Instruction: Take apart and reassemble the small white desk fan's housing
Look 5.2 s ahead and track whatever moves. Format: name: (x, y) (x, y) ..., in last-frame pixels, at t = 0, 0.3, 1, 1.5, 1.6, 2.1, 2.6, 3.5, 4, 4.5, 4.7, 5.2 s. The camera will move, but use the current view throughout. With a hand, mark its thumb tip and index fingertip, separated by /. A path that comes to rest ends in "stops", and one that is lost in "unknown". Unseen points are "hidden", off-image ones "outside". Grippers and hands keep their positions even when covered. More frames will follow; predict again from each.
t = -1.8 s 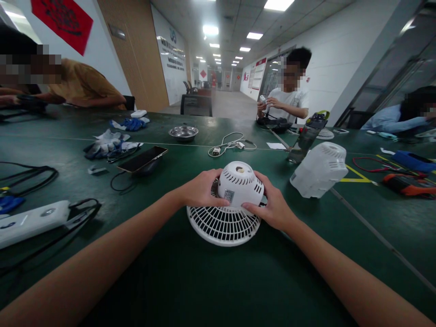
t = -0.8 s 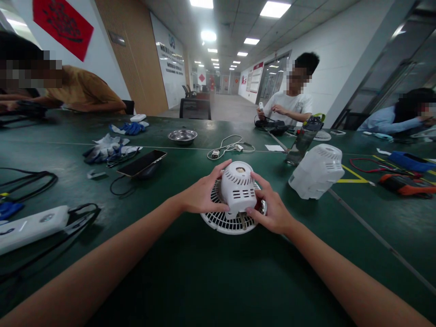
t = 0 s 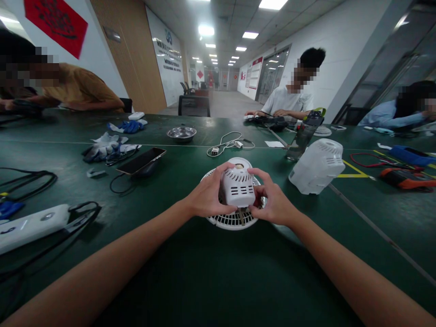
white fan grille with motor: (232, 207) (232, 208) (231, 205) (229, 197) (229, 198) (238, 181) (235, 181) stops
white vented motor cover with label: (238, 185) (239, 185) (242, 182) (244, 178) (246, 177) hidden hidden hidden hidden hidden hidden hidden
left hand: (235, 210)/(234, 166) (232, 215)/(235, 166) (233, 199)/(231, 163) (208, 171)/(211, 170) (205, 168)/(210, 168) (215, 175)/(213, 179) (216, 179)/(213, 178) stops
right hand: (250, 208)/(247, 171) (250, 209)/(246, 172) (243, 208)/(252, 165) (246, 199)/(257, 163) (246, 198)/(259, 162) (253, 185)/(242, 185) stops

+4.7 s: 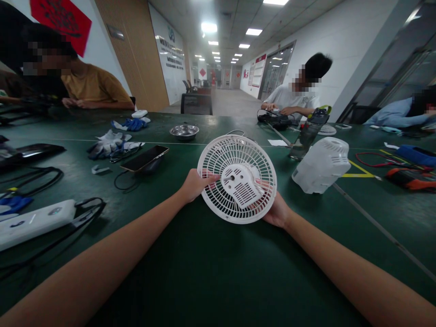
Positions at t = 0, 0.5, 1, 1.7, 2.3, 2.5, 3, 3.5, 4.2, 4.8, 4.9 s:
white vented motor cover with label: hidden hidden (264, 170) (285, 175) (285, 175) (285, 175) (285, 175) (285, 175) (285, 175) hidden hidden
stack of white motor covers: (320, 165) (320, 165) (320, 165) (324, 164) (319, 161) (318, 160) (317, 159) (317, 158) (324, 145) (324, 152) (326, 153)
right hand: (254, 182)/(247, 184) (255, 181)/(247, 184) (266, 176)/(273, 165) (309, 166)/(331, 148) (309, 166)/(333, 158) (308, 167)/(331, 160) (301, 171)/(323, 166) (300, 172)/(322, 168) (301, 162)/(326, 158) (306, 164)/(332, 158) (310, 164)/(337, 158)

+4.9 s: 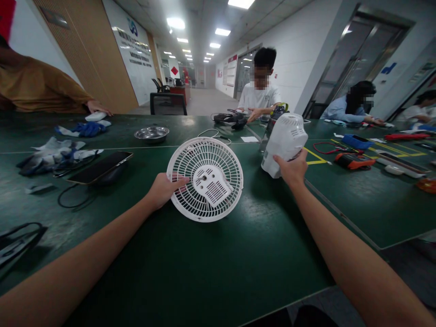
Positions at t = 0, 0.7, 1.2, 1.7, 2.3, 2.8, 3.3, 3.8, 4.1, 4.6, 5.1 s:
white fan grille with motor: (205, 180) (206, 180) (206, 181) (205, 181) (205, 182) (206, 181) (208, 182) (207, 180) (214, 172) (198, 200) (203, 200)
stack of white motor covers: (283, 145) (284, 146) (284, 147) (284, 152) (281, 155) stops
white vented motor cover: hidden hidden hidden (295, 135) (290, 134) (243, 162) (245, 164) (239, 161) (239, 161) (239, 161) (238, 165)
left hand: (189, 181)/(187, 180) (189, 181)/(187, 180) (189, 181)/(188, 180) (189, 181)/(188, 180) (190, 181)/(188, 181) (189, 180)/(189, 180) (190, 180)/(188, 180) (189, 179)/(187, 179) (178, 166)/(186, 173) (173, 167)/(186, 175) (183, 177)/(191, 178)
right hand: (275, 157)/(295, 149) (272, 168)/(297, 152) (272, 164)/(299, 149) (291, 155)/(312, 140) (285, 151)/(309, 135) (244, 173)/(252, 158) (244, 170)/(248, 160) (225, 179)/(215, 184) (234, 173)/(238, 170) (220, 196)/(236, 173) (240, 175)/(246, 159)

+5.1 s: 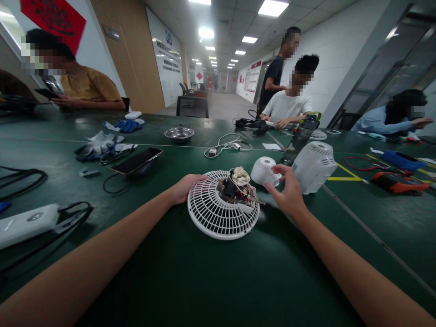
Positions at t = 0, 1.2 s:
right hand: (266, 183)/(273, 167) (280, 170)/(269, 172)

